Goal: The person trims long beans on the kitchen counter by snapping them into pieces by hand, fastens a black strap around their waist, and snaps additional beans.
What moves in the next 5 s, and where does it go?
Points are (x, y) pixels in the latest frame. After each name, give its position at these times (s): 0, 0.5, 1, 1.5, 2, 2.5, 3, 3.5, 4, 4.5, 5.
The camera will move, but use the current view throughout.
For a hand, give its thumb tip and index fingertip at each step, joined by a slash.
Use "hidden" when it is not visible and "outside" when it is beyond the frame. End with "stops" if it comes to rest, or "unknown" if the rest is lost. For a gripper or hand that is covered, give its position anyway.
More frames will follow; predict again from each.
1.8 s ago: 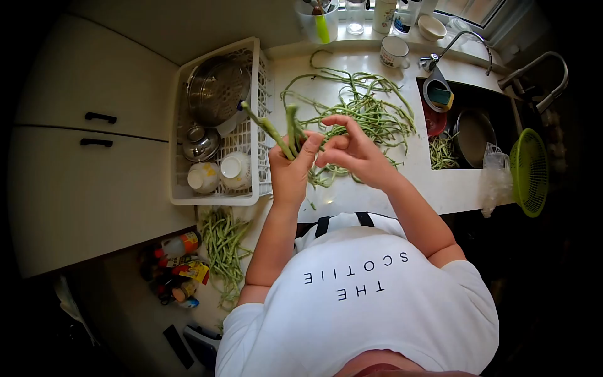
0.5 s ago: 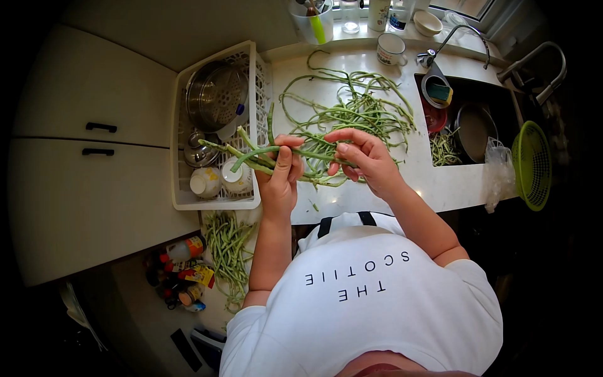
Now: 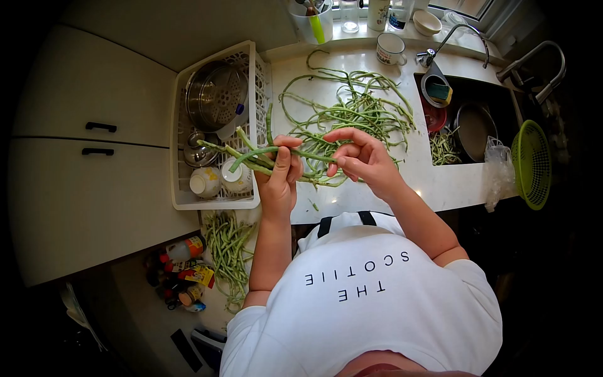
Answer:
bunch of long green beans: (273, 165) (274, 165) (271, 169) (266, 177) (310, 166) (303, 167) (311, 159) (297, 161) (299, 151) (292, 162) (282, 157)
left hand: (281, 149)/(296, 142) (282, 149)/(295, 143) (294, 156)/(297, 150) (283, 162)/(290, 162) (339, 165)/(334, 155) (329, 164)/(326, 159) (335, 161)/(327, 159) (322, 153)/(323, 148) (313, 138)/(322, 136) (311, 148)/(312, 148) (248, 133)/(258, 127)
right hand: (338, 160)/(328, 139) (343, 160)/(327, 145) (347, 141)/(342, 144) (380, 106)/(371, 105) (362, 131)/(344, 128) (363, 136)/(348, 134) (348, 150)/(348, 148) (456, 113)/(458, 105) (355, 158)/(345, 136) (328, 161)/(320, 151) (341, 162)/(327, 162)

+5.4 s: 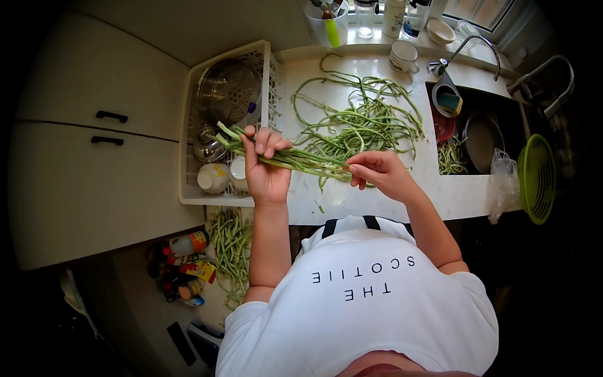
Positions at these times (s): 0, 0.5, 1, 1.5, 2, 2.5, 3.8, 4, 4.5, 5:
bunch of long green beans: (290, 158) (285, 165) (325, 158) (330, 153) (321, 153) (332, 146) (316, 164) (313, 162) (319, 142) (272, 176)
few long green beans: hidden hidden hidden hidden hidden hidden (439, 116) (434, 137) (346, 147) (405, 140)
left hand: (242, 137)/(249, 135) (244, 144)/(257, 146) (320, 134)/(340, 118) (348, 152)/(348, 141) (340, 149)/(347, 144) (349, 147)/(352, 145) (320, 137)/(329, 130) (307, 131)/(321, 126) (306, 131)/(321, 124) (252, 163)/(259, 145)
right hand: (353, 169)/(345, 169) (381, 141)/(376, 141) (363, 155)/(359, 143) (357, 146)/(359, 144) (406, 113)/(407, 101) (344, 138)/(349, 138) (468, 88)/(457, 91) (467, 93)/(453, 97) (327, 153)/(335, 141) (412, 109)/(397, 105)

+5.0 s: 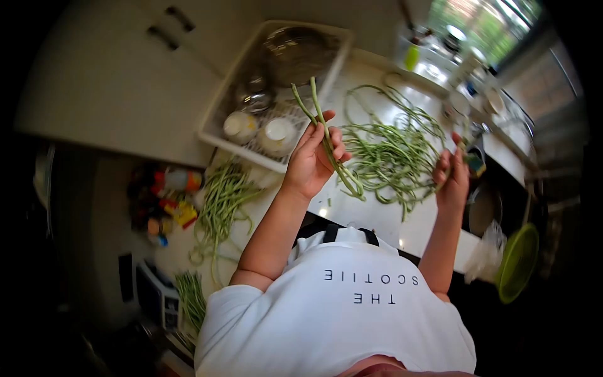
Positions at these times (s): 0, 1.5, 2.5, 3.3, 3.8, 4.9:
bunch of long green beans: (330, 146) hidden (187, 310) hidden hidden hidden
few long green beans: (445, 172) (198, 252) (197, 270) (197, 267) (205, 245) (215, 227)
left hand: (318, 125)/(331, 113) (213, 283)/(219, 270) (187, 304)/(177, 303) (181, 289)/(183, 282) (182, 266)/(190, 262) (192, 335)/(189, 333)
right hand: (461, 150)/(450, 142) (194, 271)/(194, 265) (214, 291)/(215, 286) (207, 279)/(205, 272) (198, 240)/(205, 236) (212, 226)/(211, 224)

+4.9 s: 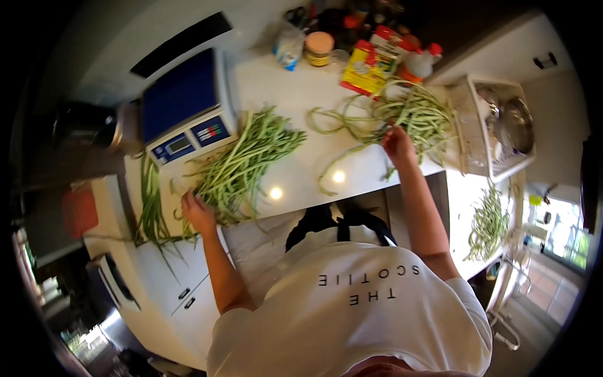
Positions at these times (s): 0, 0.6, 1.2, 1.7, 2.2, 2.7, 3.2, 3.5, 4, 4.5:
pale long green bean: hidden hidden hidden (425, 123) (439, 111) (408, 88) (234, 155) (240, 154) hidden hidden
left hand: (196, 195)/(191, 189) (349, 159)/(353, 149) (405, 131)/(403, 122) (431, 138)/(431, 130) (445, 101)/(441, 95) (406, 96)/(411, 90) (234, 166)/(237, 154) (239, 163)/(237, 149) (394, 146)/(402, 139) (478, 226)/(479, 223)
right hand: (394, 126)/(390, 122) (406, 186)/(400, 182) (438, 230)/(435, 225) (449, 231)/(446, 227) (447, 228)/(443, 224) (432, 217)/(429, 212) (407, 188)/(402, 186) (401, 191)/(397, 188) (443, 231)/(438, 228) (493, 248)/(494, 247)

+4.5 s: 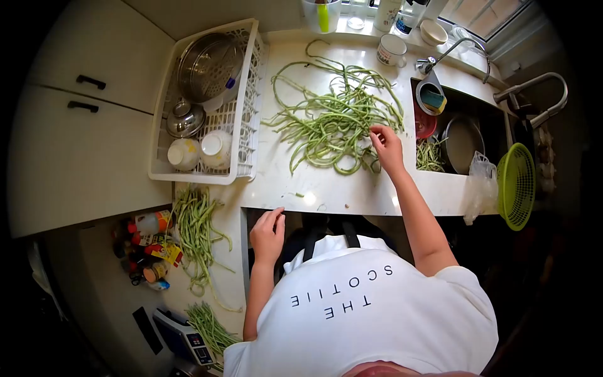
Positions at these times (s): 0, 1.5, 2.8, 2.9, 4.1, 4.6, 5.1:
left hand: (282, 216)/(282, 210) (291, 187)/(294, 192) (312, 173)/(308, 172) (316, 176)/(313, 176) (322, 182)/(319, 187) (329, 187)/(323, 184) (322, 216)/(318, 215)
right hand: (371, 134)/(371, 129) (369, 146)/(366, 137) (372, 154)/(369, 149) (372, 155)/(369, 150) (367, 199)/(368, 204) (370, 194)/(371, 196) (368, 204)/(368, 207)

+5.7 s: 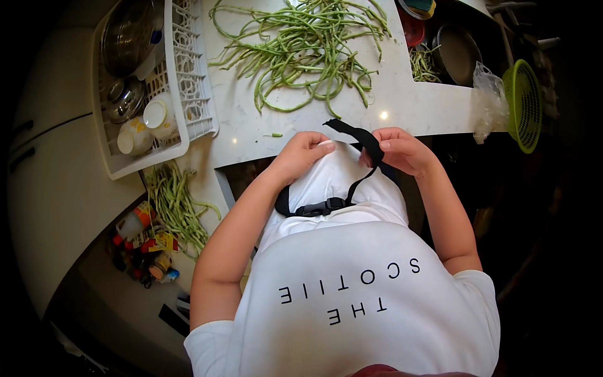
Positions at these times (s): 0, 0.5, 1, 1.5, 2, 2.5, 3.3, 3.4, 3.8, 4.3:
left hand: (335, 148)/(335, 152) (342, 160)/(341, 149) (327, 157)/(345, 134) (324, 132)/(331, 119) (311, 156)/(304, 154) (317, 155)/(310, 147) (337, 200)/(330, 188) (335, 204)/(327, 193) (332, 193)/(319, 186) (333, 187)/(322, 180)
right hand: (382, 145)/(373, 151) (392, 148)/(379, 151) (398, 149)/(383, 152) (411, 159)/(396, 162) (418, 197)/(410, 192) (409, 164)/(400, 158) (369, 106)/(370, 107) (370, 111)/(367, 115) (387, 251)/(381, 246) (393, 301)/(370, 281)

